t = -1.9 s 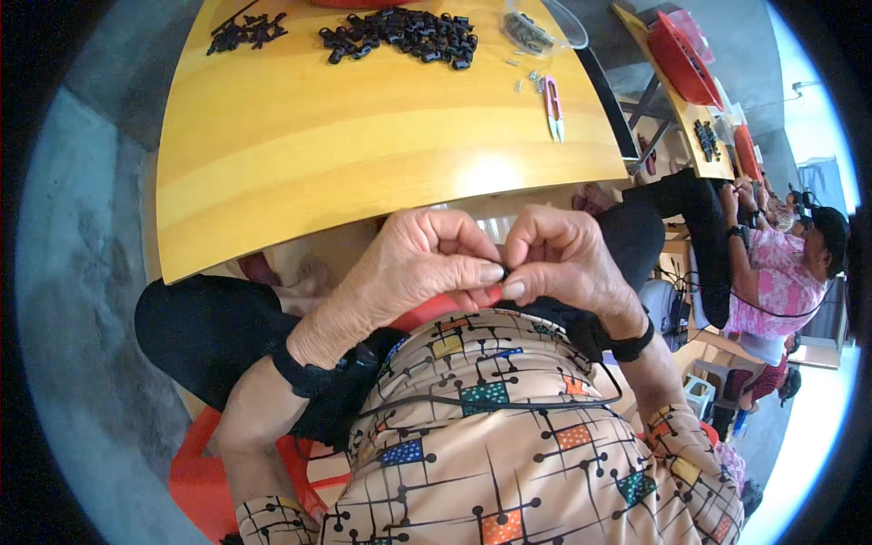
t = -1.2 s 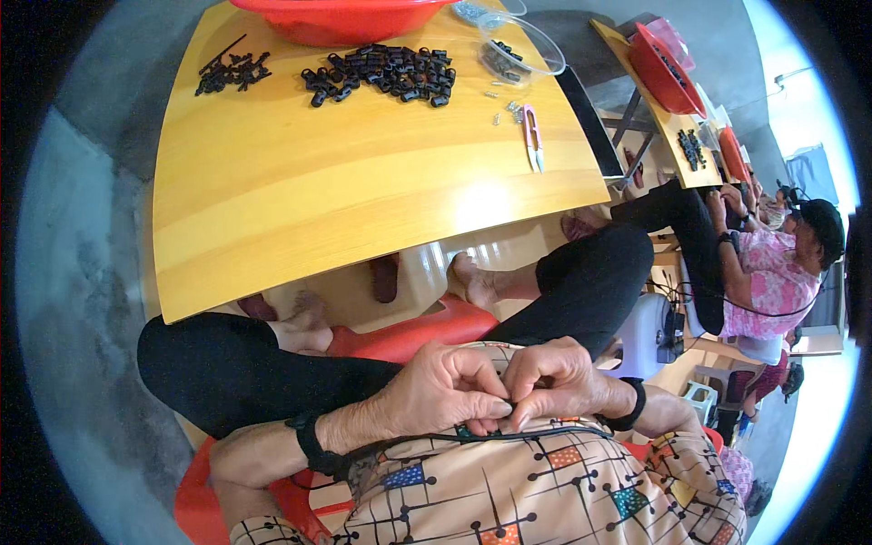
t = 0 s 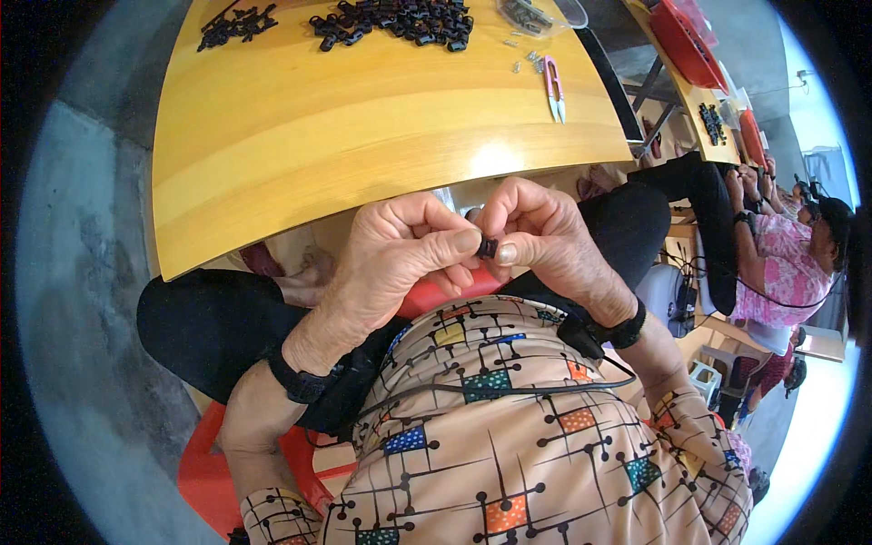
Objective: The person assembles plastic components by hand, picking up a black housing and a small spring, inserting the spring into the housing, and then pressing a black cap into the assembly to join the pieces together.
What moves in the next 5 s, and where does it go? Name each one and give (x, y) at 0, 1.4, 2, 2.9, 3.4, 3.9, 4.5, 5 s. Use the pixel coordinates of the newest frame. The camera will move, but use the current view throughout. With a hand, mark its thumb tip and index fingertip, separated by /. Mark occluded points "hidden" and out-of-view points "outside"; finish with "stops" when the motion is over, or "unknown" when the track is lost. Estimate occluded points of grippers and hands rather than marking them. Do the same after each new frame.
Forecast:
black plastic housing: (456, 45) (456, 45) (454, 41) (415, 59) (415, 59) (415, 67) (413, 105) (420, 104)
black plastic cap: hidden hidden hidden (455, 45) (437, 72) stops
left hand: (466, 229)/(466, 234) (449, 206)/(457, 194) (460, 218)/(470, 210) unknown
right hand: (500, 247)/(498, 231) (535, 43)/(535, 41) (490, 65)/(486, 52) (473, 55)/(457, 36) (479, 85)/(460, 67) (451, 63)/(439, 53) (461, 96)/(451, 79) (514, 103)/(507, 99)

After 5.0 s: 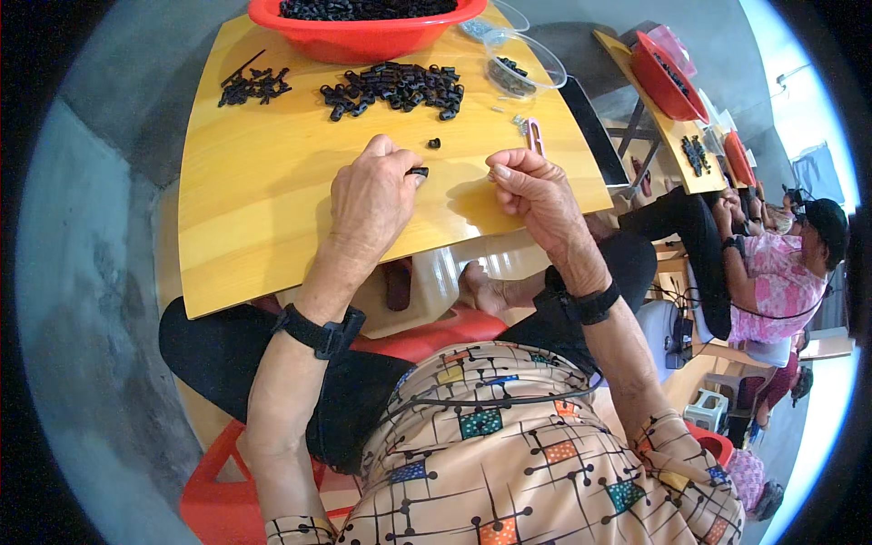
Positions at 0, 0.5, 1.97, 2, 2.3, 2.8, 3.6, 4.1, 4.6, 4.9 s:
black plastic housing: (418, 172) (433, 206) (440, 241) (441, 241) (436, 244) (431, 228) (428, 221) (441, 243) (446, 264) (450, 283)
black plastic cap: (433, 143) (433, 143) (433, 143) (433, 143) (433, 143) (433, 143) (457, 183) (466, 237) (459, 269) (458, 285)
small metal spring: (490, 176) (463, 196) (446, 234) (446, 234) hidden hidden hidden hidden hidden hidden
left hand: (417, 179)/(412, 164) (425, 207)/(429, 206) (434, 236)/(438, 249) (434, 237)/(439, 249) (430, 236)/(438, 252) (422, 228)/(436, 229) (414, 219)/(428, 219) (427, 240)/(440, 241) (434, 261)/(446, 260) (443, 279)/(453, 277)
right hand: (499, 168)/(494, 164) (472, 200)/(469, 190) (455, 248)/(458, 237) (455, 249)/(458, 237) (444, 248)/(449, 235) (446, 211)/(447, 203) (460, 190)/(463, 181) (470, 244)/(471, 227) (465, 277)/(471, 256) (464, 292)/(471, 272)

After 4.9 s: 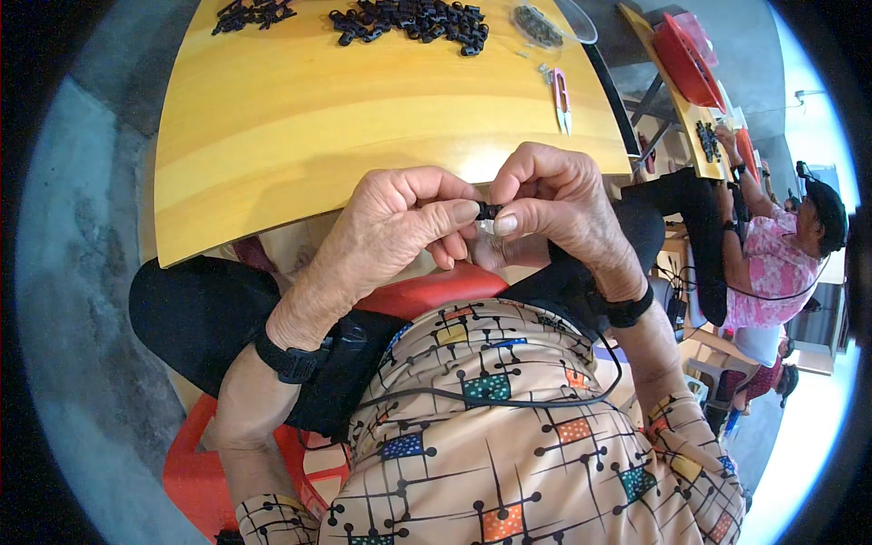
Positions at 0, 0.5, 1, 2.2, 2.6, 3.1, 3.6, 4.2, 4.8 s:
black plastic housing: (481, 211) (489, 236) (494, 239) (496, 247) (493, 237) (490, 244) (488, 241) (501, 272) (520, 329)
black plastic cap: (493, 211) (496, 236) (502, 240) (504, 247) (504, 239) (501, 250) (504, 244) (517, 273) hidden
left hand: (474, 207)/(480, 208) (484, 233)/(490, 236) (494, 243)/(495, 243) (497, 253)/(498, 248) (478, 234)/(488, 221) (476, 241)/(485, 228) (481, 242)/(487, 224) (499, 275)/(499, 258) (514, 334)/(505, 325)
right hand: (496, 221)/(503, 203) (497, 243)/(510, 234) (502, 250)/(510, 236) (505, 258)/(515, 252) (509, 251)/(512, 231) (507, 262)/(505, 243) (512, 251)/(510, 233) (521, 281)/(524, 271) (530, 338)/(535, 327)

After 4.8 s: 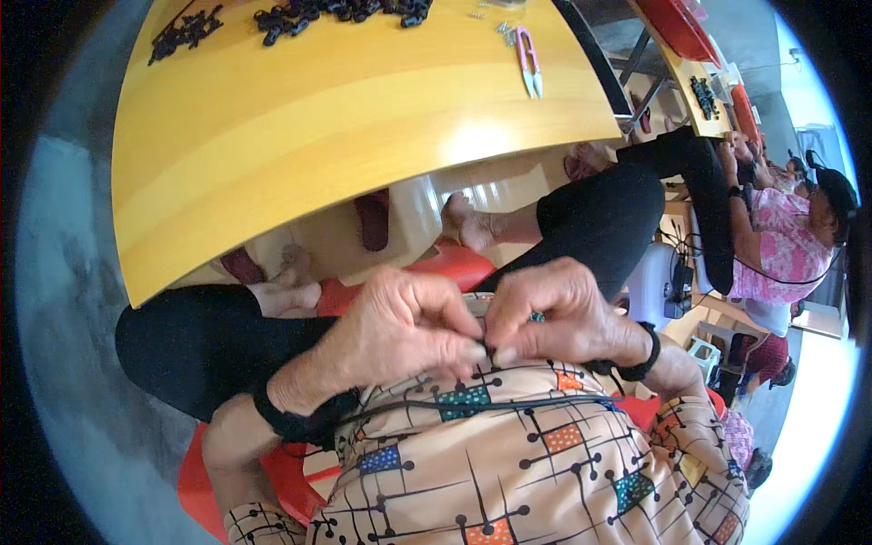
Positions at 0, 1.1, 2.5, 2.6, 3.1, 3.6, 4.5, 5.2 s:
black plastic housing: (486, 349) (477, 324) outside outside hidden hidden hidden hidden
black plastic cap: hidden (488, 324) outside outside hidden hidden hidden hidden
black plastic housing: (410, 22) (410, 22) (410, 22) (410, 22) (410, 22) (394, 62) stops
left hand: (479, 356)/(469, 345) (468, 321)/(476, 307) (405, 195)/(419, 160) (395, 188)/(410, 158) (394, 186)/(410, 164) (390, 186)/(404, 167) (366, 131)/(375, 121) (391, 79)/(389, 51)
right hand: (498, 358)/(504, 345) (497, 321)/(493, 307) outside outside (453, 18)/(446, 11) (415, 74)/(410, 61) (460, 58)/(462, 58) (444, 84)/(449, 80)

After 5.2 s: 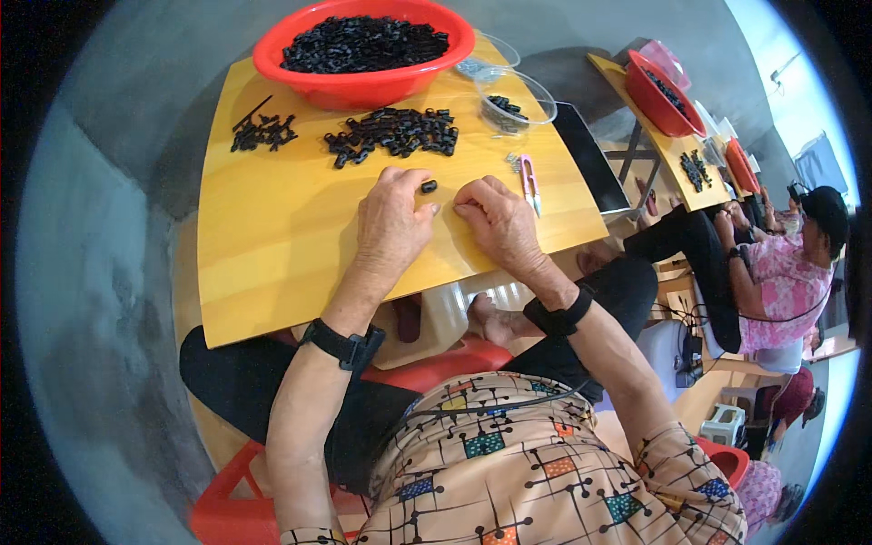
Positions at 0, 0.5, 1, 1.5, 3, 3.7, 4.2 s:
black plastic housing: (428, 187) (434, 200) (431, 237) (428, 248) (398, 253) (401, 253) hidden
small metal spring: hidden (450, 203) (448, 232) (439, 245) hidden hidden hidden
black plastic cap: hidden hidden hidden hidden (405, 147) (451, 194) (450, 197)
left hand: (425, 201)/(423, 177) (432, 199)/(427, 200) (425, 226)/(430, 249) (427, 233)/(434, 247) (394, 247)/(407, 251) (395, 248)/(408, 248) unknown
right hand: (465, 205)/(469, 201) (464, 209)/(468, 202) (460, 234)/(459, 225) (447, 253)/(449, 246) (414, 151)/(416, 142) (458, 202)/(456, 188) (455, 205)/(458, 195)

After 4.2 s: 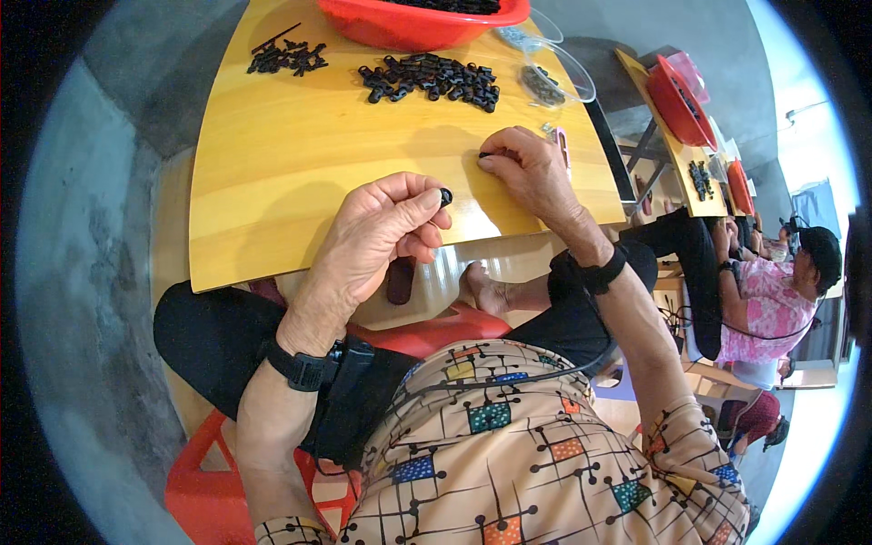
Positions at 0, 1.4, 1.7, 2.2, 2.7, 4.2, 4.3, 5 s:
black plastic housing: hidden hidden hidden (515, 332) (566, 70) hidden hidden hidden
black plastic cap: (484, 155) hidden hidden hidden (572, 72) hidden hidden hidden
right hand: (488, 164)/(492, 154) (515, 337)/(527, 305) (526, 421)/(538, 398) (517, 350)/(528, 328) (575, 74)/(577, 73) (501, 159)/(499, 139) (504, 157)/(503, 137) (471, 168)/(475, 149)

